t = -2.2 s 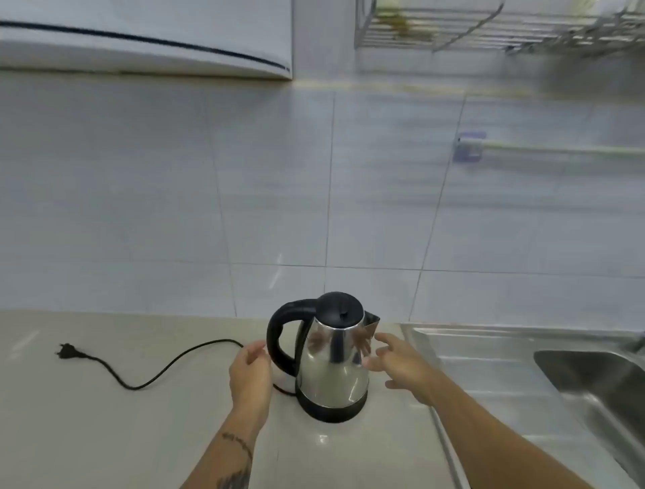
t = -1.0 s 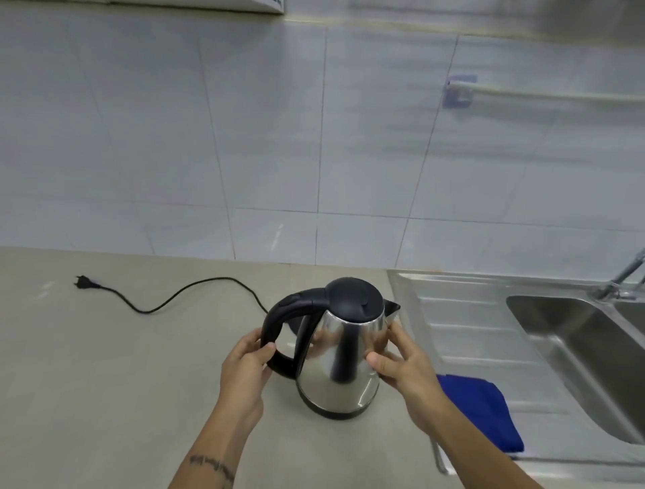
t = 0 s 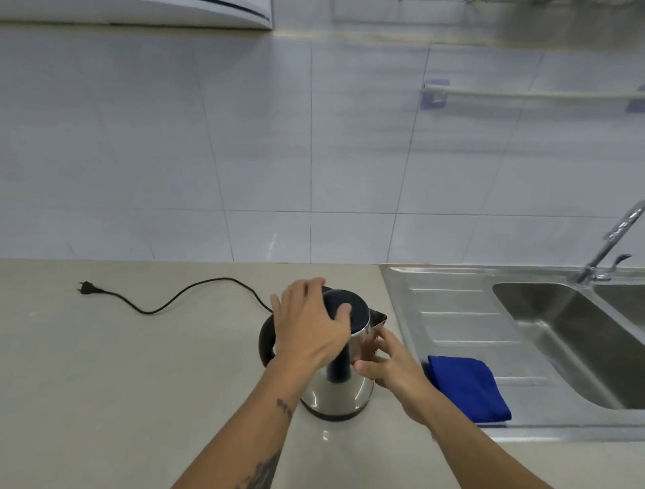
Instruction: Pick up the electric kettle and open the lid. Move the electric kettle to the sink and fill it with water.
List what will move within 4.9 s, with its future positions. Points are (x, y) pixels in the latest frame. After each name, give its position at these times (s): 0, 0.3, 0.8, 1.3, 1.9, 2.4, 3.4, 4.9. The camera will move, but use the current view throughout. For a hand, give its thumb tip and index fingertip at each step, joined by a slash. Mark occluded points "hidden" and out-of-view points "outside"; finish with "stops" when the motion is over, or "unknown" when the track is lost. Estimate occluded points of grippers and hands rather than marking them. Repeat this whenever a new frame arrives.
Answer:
stainless steel electric kettle: (337, 356) (339, 355) (342, 357) (337, 355) (333, 355) (333, 354) (491, 319) (604, 302)
chrome faucet handle: (616, 263) (616, 263) (616, 263) (616, 263) (616, 263) (616, 263) (616, 263) outside
left hand: (344, 301)/(322, 276) (354, 304)/(325, 292) (343, 286)/(331, 287) (287, 272)/(296, 294) (261, 321)/(277, 317) (265, 330)/(277, 324) (407, 316)/(413, 299) (566, 302)/(567, 297)
right hand: (350, 367)/(360, 331) (352, 366)/(363, 332) (354, 368)/(368, 328) (369, 354)/(380, 326) (370, 357)/(362, 325) (370, 358)/(368, 325) (536, 347)/(528, 292) outside

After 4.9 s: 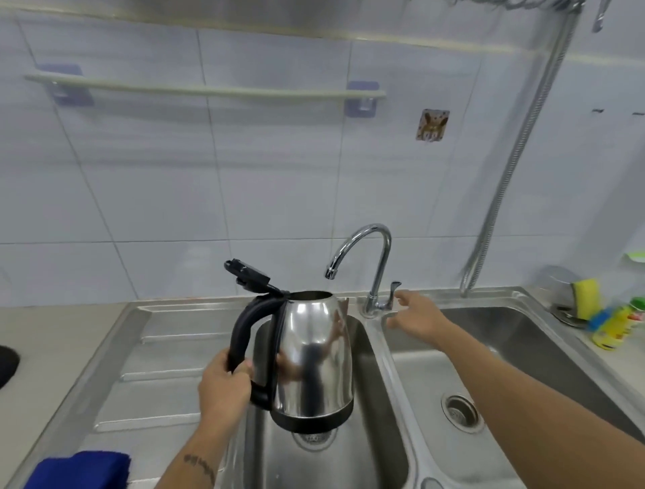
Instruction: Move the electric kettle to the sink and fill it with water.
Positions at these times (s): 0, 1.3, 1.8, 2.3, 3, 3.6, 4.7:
stainless steel electric kettle: (309, 358) (308, 352) (310, 349) (313, 361) (313, 346) stops
chrome faucet handle: (393, 293) (391, 304) (391, 304) (391, 304) (391, 304) (391, 307) (391, 316)
left hand: (247, 366)/(251, 358) (251, 356)/(257, 347) (250, 358)/(253, 345) (250, 363)/(253, 348) (259, 354)/(258, 341) stops
right hand: (390, 324)/(393, 299) (320, 339)/(321, 331) (326, 348)/(325, 325) (329, 358)/(335, 344) (327, 333)/(331, 329) (389, 338)/(387, 305) (322, 347)/(330, 324)

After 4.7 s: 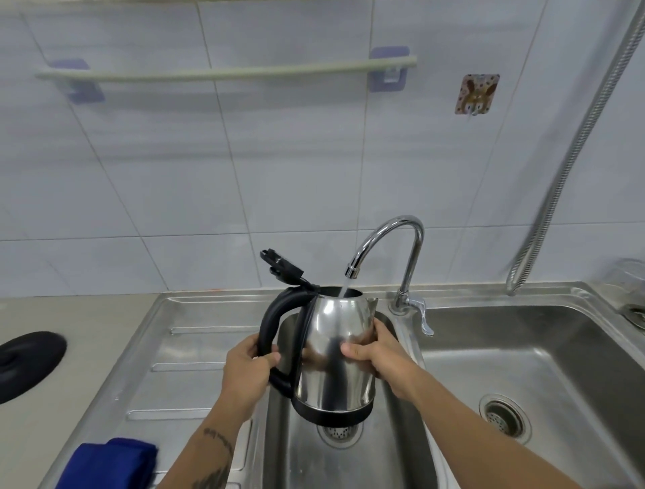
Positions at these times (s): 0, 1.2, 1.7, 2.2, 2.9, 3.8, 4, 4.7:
chrome faucet handle: (423, 317) (423, 317) (423, 317) (423, 317) (418, 312) (424, 308) (427, 294) (423, 289)
left hand: (276, 355)/(278, 342) (277, 356)/(277, 337) (276, 351)/(273, 331) (277, 347)/(277, 330) (277, 352)/(279, 341) (280, 344)/(282, 333) (282, 343)/(283, 332) (270, 361)/(271, 348)
right hand: (341, 353)/(352, 326) (338, 360)/(356, 313) (337, 355)/(349, 316) (343, 355)/(355, 314) (401, 335)/(409, 303) (424, 319)/(422, 308) (423, 285)/(434, 281) (374, 345)/(378, 333)

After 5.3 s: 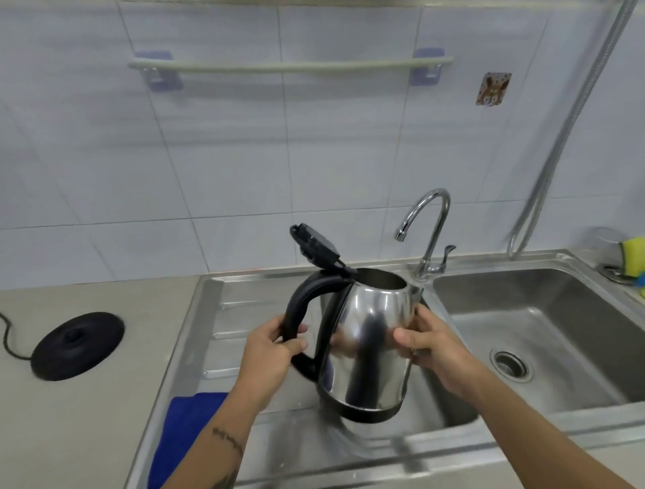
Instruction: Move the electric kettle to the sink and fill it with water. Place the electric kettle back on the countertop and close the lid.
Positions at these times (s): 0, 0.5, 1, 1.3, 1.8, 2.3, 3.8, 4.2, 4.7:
stainless steel electric kettle: (365, 342) (291, 375) (107, 456) (7, 456) outside outside outside outside outside
left hand: (303, 343)/(305, 322) (206, 389)/(211, 362) outside outside outside outside outside outside outside
right hand: (389, 339)/(389, 317) (315, 384)/(317, 331) (111, 462)/(139, 400) outside/(42, 409) outside/(11, 413) outside outside/(34, 393) outside/(8, 390) outside/(46, 392)

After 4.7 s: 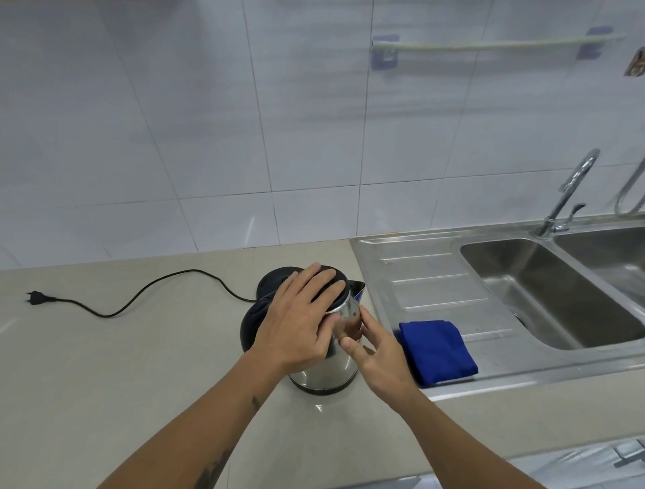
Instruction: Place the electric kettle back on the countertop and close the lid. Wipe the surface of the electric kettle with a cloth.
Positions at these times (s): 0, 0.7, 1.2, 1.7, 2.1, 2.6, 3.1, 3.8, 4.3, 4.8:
stainless steel electric kettle: (324, 336) (326, 334) (331, 326) (331, 326) (317, 333) (308, 328) (310, 321) stops
blue cloth: (438, 351) (438, 351) (425, 342) (407, 322) (344, 311) (341, 314) (341, 324) (337, 331) (338, 326) (335, 321)
left hand: (333, 315)/(339, 283) (333, 311)/(339, 288) (392, 377)/(403, 354) (364, 376)/(377, 354) (282, 351)/(292, 294) (269, 347)/(293, 301) (273, 349)/(291, 300) (278, 350)/(291, 301) (313, 309)/(318, 267) (302, 304)/(316, 272)
right hand: (341, 340)/(355, 303) (358, 346)/(362, 305) (414, 367)/(421, 330) (425, 346)/(421, 313) (344, 352)/(355, 290) (324, 345)/(350, 287) (313, 357)/(354, 309) (302, 352)/(356, 319) (305, 352)/(350, 309) (314, 354)/(348, 300)

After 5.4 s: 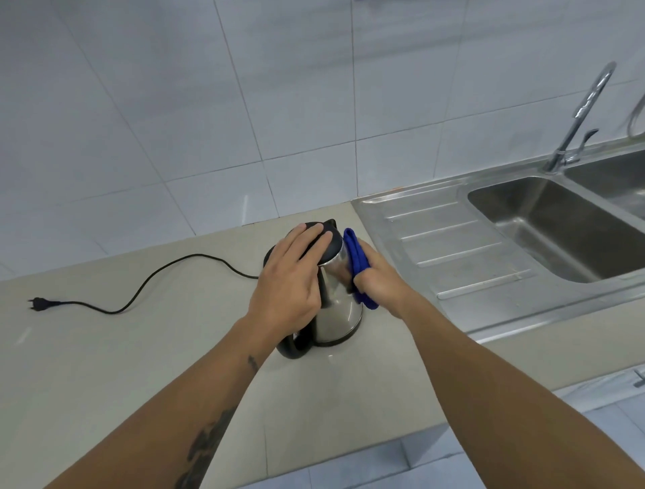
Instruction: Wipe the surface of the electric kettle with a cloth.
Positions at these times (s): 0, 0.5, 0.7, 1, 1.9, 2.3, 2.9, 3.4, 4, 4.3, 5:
stainless steel electric kettle: (326, 285) (326, 286) (325, 285) (323, 286) (313, 292) (312, 292) (321, 285) (324, 284) (312, 286) (308, 288) (296, 295)
blue cloth: (358, 267) (336, 322) (343, 322) (348, 315) (352, 287) (342, 278) (350, 279) (349, 273) (330, 265) (332, 273) (329, 283)
left hand: (308, 268)/(323, 234) (310, 267)/(323, 235) (309, 265)/(323, 232) (309, 266)/(323, 231) (282, 269)/(316, 236) (317, 248)/(311, 224) (315, 240)/(316, 225) (321, 240)/(295, 219) (298, 245)/(292, 222) (298, 246)/(292, 220) (306, 276)/(299, 230)
right hand: (360, 286)/(342, 245) (314, 355)/(355, 307) (321, 336)/(359, 303) (334, 336)/(362, 296) (348, 323)/(349, 264) (342, 314)/(347, 255) (359, 317)/(346, 263) (360, 308)/(336, 263) (345, 304)/(334, 241) (344, 306)/(335, 247) (337, 321)/(330, 261)

